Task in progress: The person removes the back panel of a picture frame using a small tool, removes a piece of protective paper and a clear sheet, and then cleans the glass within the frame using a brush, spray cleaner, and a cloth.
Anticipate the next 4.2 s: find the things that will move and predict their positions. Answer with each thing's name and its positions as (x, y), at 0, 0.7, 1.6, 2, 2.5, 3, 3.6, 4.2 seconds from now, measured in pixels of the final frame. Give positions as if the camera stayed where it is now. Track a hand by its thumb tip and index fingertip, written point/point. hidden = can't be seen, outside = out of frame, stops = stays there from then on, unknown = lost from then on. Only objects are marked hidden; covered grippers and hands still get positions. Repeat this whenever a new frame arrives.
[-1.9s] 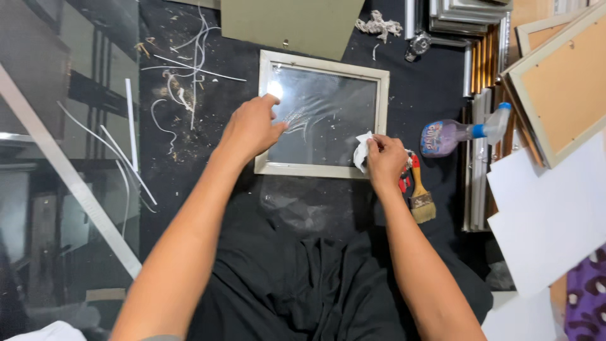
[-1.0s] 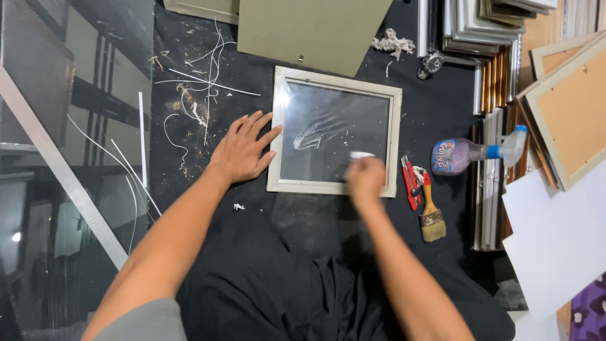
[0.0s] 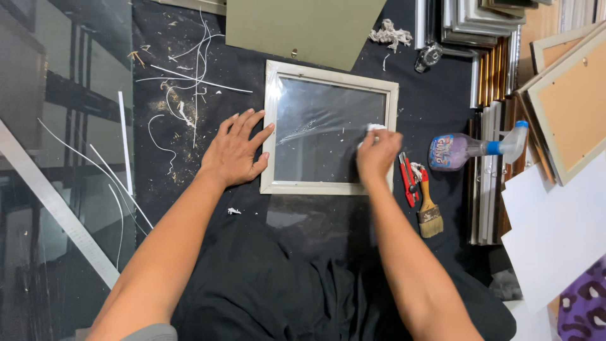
white wiping tissue: (374, 131) (320, 116) (379, 108) (281, 102) (281, 99) (330, 101) (382, 103) (280, 155)
right hand: (373, 137)/(372, 138) (317, 124)/(314, 127) (378, 117)/(375, 115) (279, 114)/(277, 113) (278, 110)/(275, 110) (357, 106)/(357, 105) (379, 111)/(380, 111) (291, 171)/(279, 164)

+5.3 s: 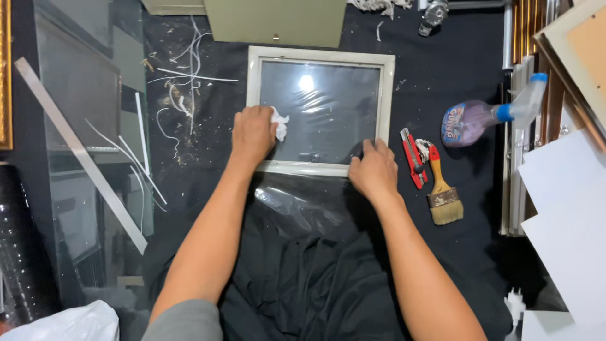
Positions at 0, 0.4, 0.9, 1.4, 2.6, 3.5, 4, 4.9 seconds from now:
white wiping tissue: (279, 124) (337, 151) (282, 144) (359, 155) (352, 144) (375, 132) (316, 117) (375, 130)
left hand: (276, 125)/(271, 113) (335, 144)/(332, 146) (279, 145)/(271, 141) (351, 152)/(351, 149) (346, 143)/(346, 142) (373, 135)/(374, 133) (310, 119)/(313, 119) (368, 122)/(365, 123)
right hand: (354, 158)/(366, 142) (381, 154)/(390, 136) (379, 158)/(390, 141) (381, 159)/(392, 143) (380, 162)/(394, 144) (378, 161)/(393, 142) (377, 165)/(389, 142) (382, 163)/(388, 144)

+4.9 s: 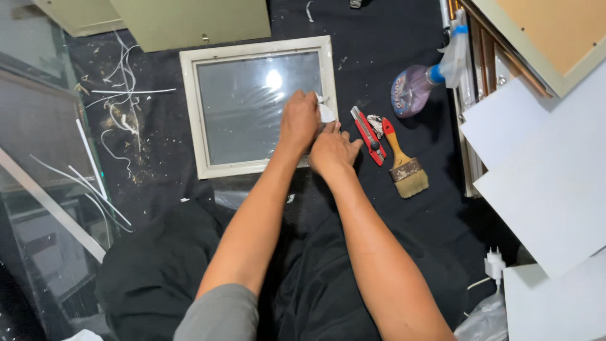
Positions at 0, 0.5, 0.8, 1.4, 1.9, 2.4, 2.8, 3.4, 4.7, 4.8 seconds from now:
white wiping tissue: (325, 111) (287, 114) (283, 111) (315, 106) (238, 139) (230, 138) stops
left hand: (315, 104)/(311, 106) (276, 113)/(278, 114) (270, 110)/(270, 110) (302, 101)/(303, 102) (242, 160)/(240, 143) (212, 143)/(203, 150) (212, 145)/(191, 133) (304, 246)/(297, 235) (298, 270)/(296, 259) (303, 256)/(301, 249)
right hand: (329, 144)/(334, 123) (329, 150)/(335, 121) (331, 151)/(335, 121) (331, 146)/(335, 120) (326, 145)/(338, 117) (329, 134)/(338, 118) (327, 135)/(335, 124) (292, 232)/(298, 224) (306, 271)/(319, 259) (306, 262)/(318, 250)

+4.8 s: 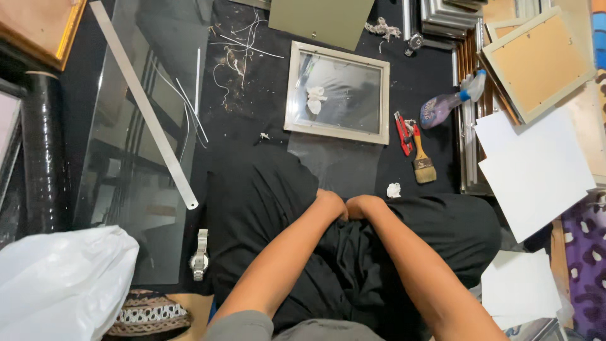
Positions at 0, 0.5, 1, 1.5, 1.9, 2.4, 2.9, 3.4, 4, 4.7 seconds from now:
white wiping tissue: (315, 99) (315, 99) (308, 107) (321, 110) (330, 112) (307, 116) (358, 117) (345, 115) (344, 115) (357, 125)
left hand: (341, 211)/(334, 210) (309, 70)/(297, 67) (293, 88)/(285, 86) (292, 87)/(287, 85) (291, 91)/(285, 89) (294, 94)/(286, 90) (299, 90)/(286, 88) (296, 93)/(287, 91) (295, 90)/(286, 89) (354, 124)/(354, 122)
right hand: (344, 214)/(349, 213) (329, 139)/(327, 136) (312, 111)/(309, 109) (306, 117)/(306, 114) (335, 115)/(335, 115) (314, 126)/(313, 117) (351, 131)/(362, 118) (343, 123)/(342, 124) (364, 109)/(362, 111) (369, 151)/(373, 138)

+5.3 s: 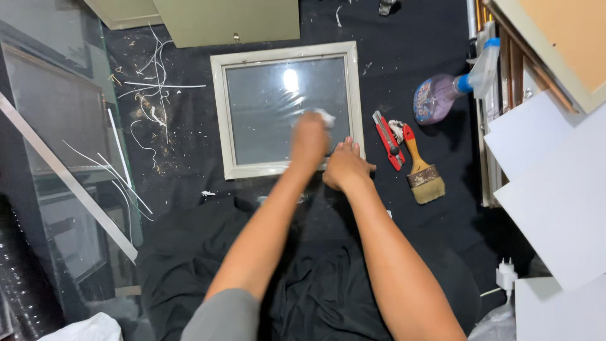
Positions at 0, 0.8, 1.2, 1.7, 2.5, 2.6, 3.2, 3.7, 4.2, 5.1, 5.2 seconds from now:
white wiping tissue: (323, 118) (269, 109) (242, 104) (245, 94) (249, 79) (250, 77) (280, 106) (307, 133) (307, 132) (243, 85) (242, 90)
left hand: (317, 127)/(320, 126) (346, 111)/(345, 114) (236, 105)/(233, 107) (294, 92)/(296, 92) (278, 76)/(279, 77) (243, 79)/(243, 80) (340, 83)/(338, 82) (247, 138)/(239, 113) (229, 138)/(218, 133) (224, 133)/(218, 130) (221, 131)/(216, 125)
right hand: (330, 171)/(342, 145) (339, 184)/(341, 154) (337, 175)/(342, 146) (334, 176)/(341, 148) (336, 173)/(342, 148) (335, 174)/(342, 148) (338, 166)/(343, 147) (332, 153)/(338, 136) (311, 148)/(305, 131) (239, 90)/(240, 87) (242, 100)/(238, 94)

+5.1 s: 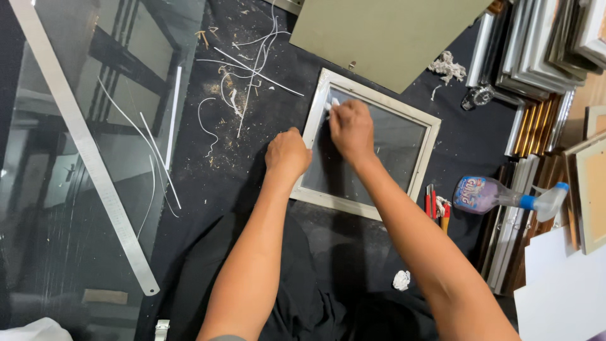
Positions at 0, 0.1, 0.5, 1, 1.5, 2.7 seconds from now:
white wiping tissue: (332, 107) (328, 111) (331, 90) (306, 184) (329, 85) (316, 152)
left hand: (306, 151)/(294, 142) (308, 149)/(297, 137) (305, 148)/(298, 136) (304, 149)/(298, 133) (300, 147)/(299, 135) (301, 148)/(297, 129)
right hand: (333, 113)/(335, 110) (331, 123)/(327, 115) (331, 94)/(328, 88) (313, 191)/(308, 190) (335, 86)/(331, 86) (317, 166)/(315, 167)

